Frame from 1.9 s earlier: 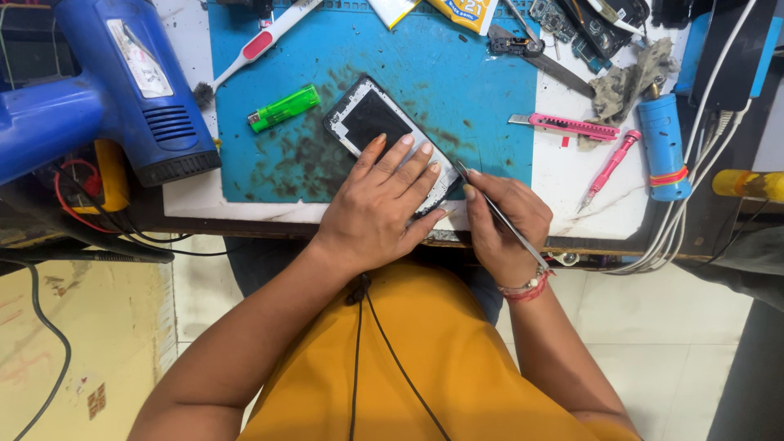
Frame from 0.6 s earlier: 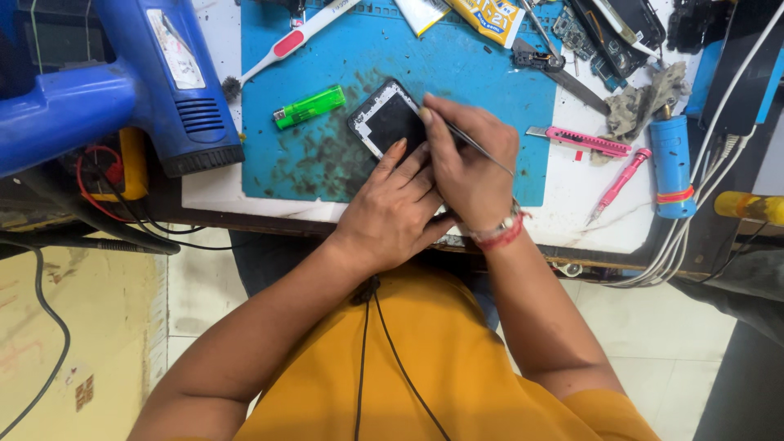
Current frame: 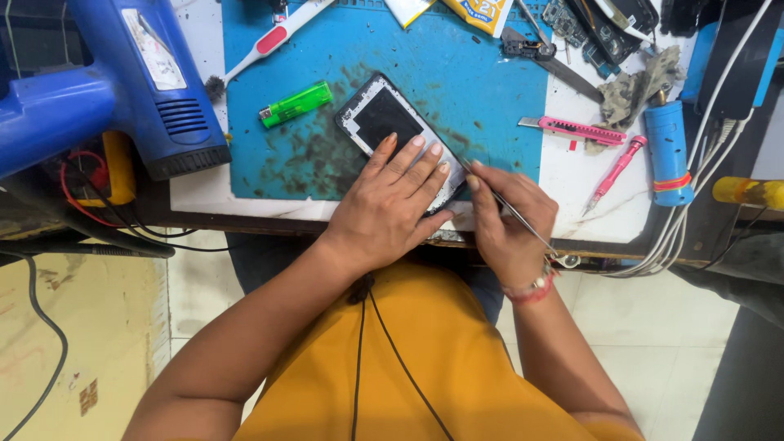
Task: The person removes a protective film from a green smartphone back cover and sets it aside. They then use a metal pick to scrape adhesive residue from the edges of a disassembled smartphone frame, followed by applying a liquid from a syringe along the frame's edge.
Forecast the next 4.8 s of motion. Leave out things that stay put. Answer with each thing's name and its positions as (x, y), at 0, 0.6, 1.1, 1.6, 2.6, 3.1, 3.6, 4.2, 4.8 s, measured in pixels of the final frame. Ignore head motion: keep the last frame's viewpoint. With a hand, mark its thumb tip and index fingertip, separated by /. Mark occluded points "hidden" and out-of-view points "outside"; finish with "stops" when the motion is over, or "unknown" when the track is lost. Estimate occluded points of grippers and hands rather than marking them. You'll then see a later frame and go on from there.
metal pick: (512, 212) (454, 133) (535, 213) (512, 235) (503, 230) (504, 227) (490, 210) (488, 207) (454, 154)
right hand: (472, 176)/(475, 163) (411, 107)/(411, 92) (497, 186)/(506, 167) (485, 198)/(486, 185) (476, 190)/(476, 178) (475, 189)/(473, 175) (461, 172)/(457, 155) (456, 167)/(451, 149) (427, 132)/(422, 110)

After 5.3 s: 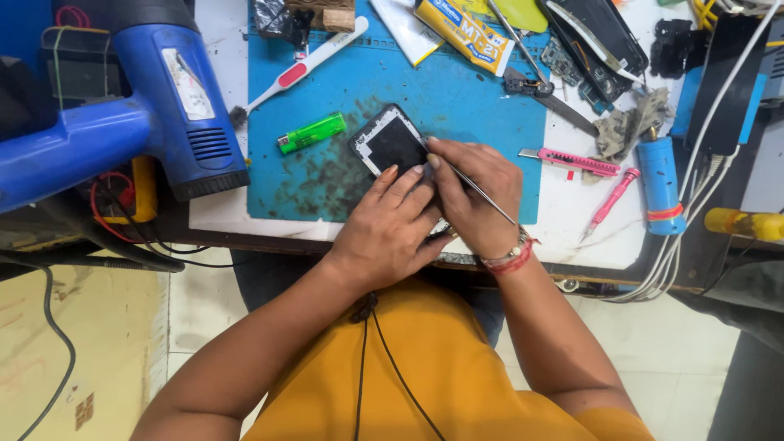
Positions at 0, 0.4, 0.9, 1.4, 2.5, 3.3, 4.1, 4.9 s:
metal pick: (469, 183) (454, 155) (447, 161) (446, 143) (443, 135) (434, 145) (481, 221) (450, 164)
right hand: (432, 155)/(431, 138) (415, 133)/(415, 118) (412, 136)/(411, 120) (407, 124)/(405, 109) (403, 118)/(399, 105) (393, 127)/(389, 112) (454, 187)/(453, 174) (413, 137)/(410, 122)

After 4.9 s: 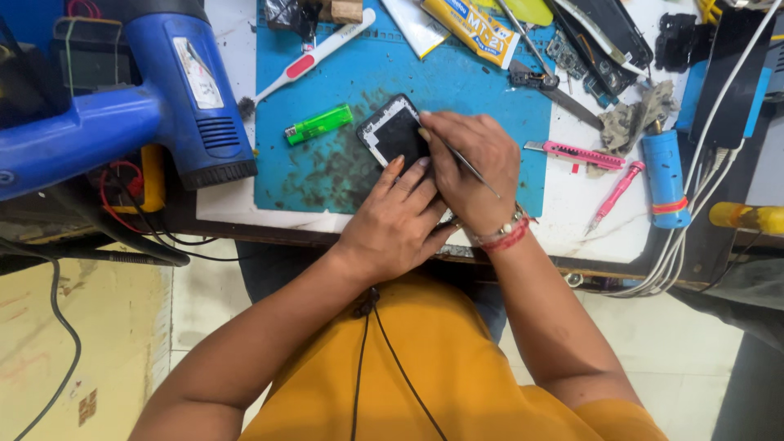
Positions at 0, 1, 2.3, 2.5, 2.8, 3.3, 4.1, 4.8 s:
smartphone frame: (425, 162) (425, 162) (425, 162) (425, 162) (425, 162) (432, 162) (421, 135) (418, 162)
metal pick: (461, 157) (496, 110) (462, 146) (431, 119) (512, 218) (549, 240) (547, 236) (548, 224)
left hand: (453, 230)/(450, 191) (454, 228)/(453, 187) (453, 229)/(450, 191) (453, 229)/(451, 194) (455, 226)/(452, 186) (438, 228)/(481, 153) (388, 115)/(375, 101) (388, 164)/(358, 116)
right hand: (425, 129)/(422, 114) (451, 96)/(443, 77) (430, 119)/(450, 121) (410, 94)/(430, 93) (484, 193)/(501, 192) (529, 204)/(540, 209) (536, 201)/(542, 198) (531, 205)/(555, 172)

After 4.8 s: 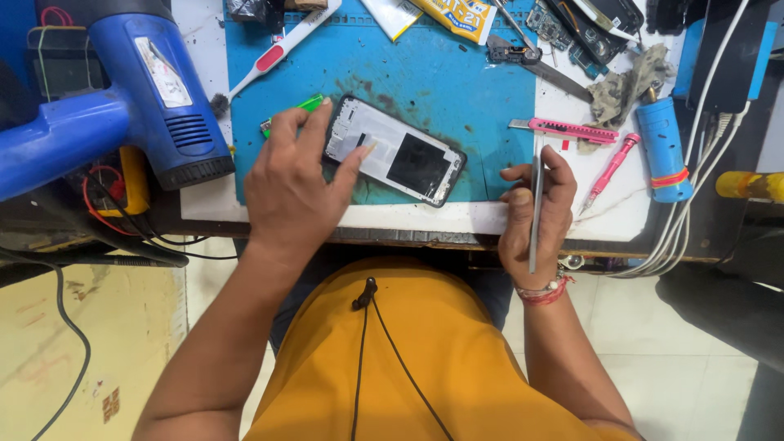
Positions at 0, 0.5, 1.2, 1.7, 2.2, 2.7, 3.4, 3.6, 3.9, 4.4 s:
smartphone frame: (394, 151) (392, 152) (391, 150) (391, 150) (391, 150) (391, 150) (391, 150) (391, 150) (393, 147) (382, 164)
metal pick: (537, 205) (520, 201) (523, 177) (514, 173) (532, 169) (490, 147) (538, 173) (534, 203) (557, 204) (498, 201)
left hand: (363, 154)/(327, 108) (442, 213)/(434, 167) (442, 212)/(431, 167) (443, 211)/(432, 167) (443, 212)/(432, 168) (442, 211)/(433, 165) (444, 211)/(434, 166) (444, 218)/(436, 161) (430, 220)/(428, 167) (425, 193)/(414, 136)
right hand: (517, 186)/(540, 150) (486, 177)/(491, 158) (476, 162)/(475, 150) (471, 158)/(469, 149) (480, 158)/(477, 148) (443, 142)/(437, 133) (487, 164)/(487, 155) (479, 197)/(479, 184) (510, 189)/(515, 176) (475, 177)/(482, 155)

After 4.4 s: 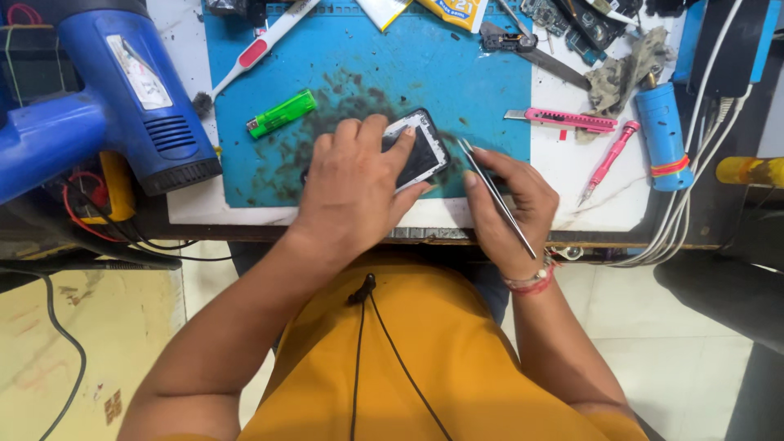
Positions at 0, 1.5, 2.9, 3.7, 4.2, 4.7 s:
smartphone frame: (377, 162) (380, 165) (380, 165) (381, 165) (403, 126) (425, 133)
metal pick: (496, 198) (477, 181) (564, 113) (502, 67) stops
blue needle-tipped tool: (664, 137) (664, 137) (664, 137) (664, 137) (664, 137) (690, 151)
left hand: (422, 190)/(410, 133) (423, 194)/(413, 139) (425, 189)/(408, 133) (428, 189)/(414, 125) (376, 99)/(390, 84) (392, 210)/(403, 182)
right hand: (473, 173)/(479, 151) (445, 145)/(446, 132) (531, 95)/(508, 116) (453, 93)/(456, 88) (646, 129)/(687, 106) (671, 174)/(709, 148)

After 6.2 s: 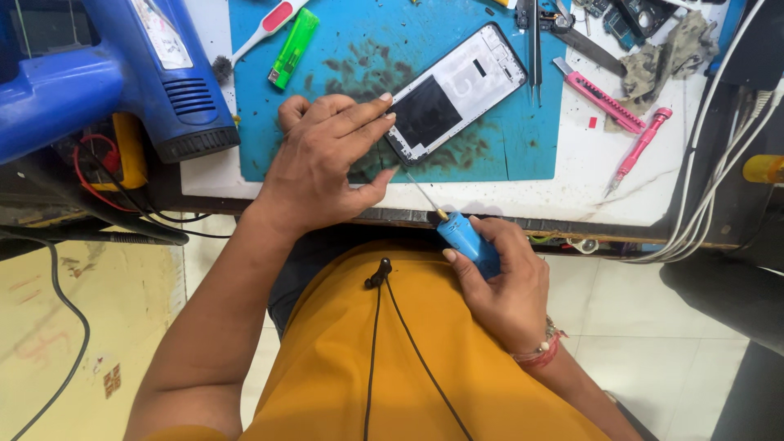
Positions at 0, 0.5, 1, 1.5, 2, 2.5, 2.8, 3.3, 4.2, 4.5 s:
blue needle-tipped tool: (472, 247) (489, 244) (474, 247) (473, 248) (472, 248) (475, 248) (477, 248) (490, 241) (463, 215) (464, 218)
left hand: (388, 172)/(389, 124) (389, 171)/(390, 124) (390, 172)/(390, 126) (391, 172)/(390, 126) (390, 173)/(391, 127) (390, 173)/(391, 127) (390, 173)/(391, 127) (401, 182)/(387, 94) (413, 179)/(375, 70) (413, 180)/(377, 71)
right hand: (451, 251)/(475, 229) (471, 246)/(497, 221) (456, 251)/(481, 227) (453, 251)/(479, 226) (453, 251)/(480, 225) (456, 252)/(481, 225) (458, 252)/(483, 226) (468, 242)/(497, 216) (444, 221)/(467, 190) (444, 222)/(468, 193)

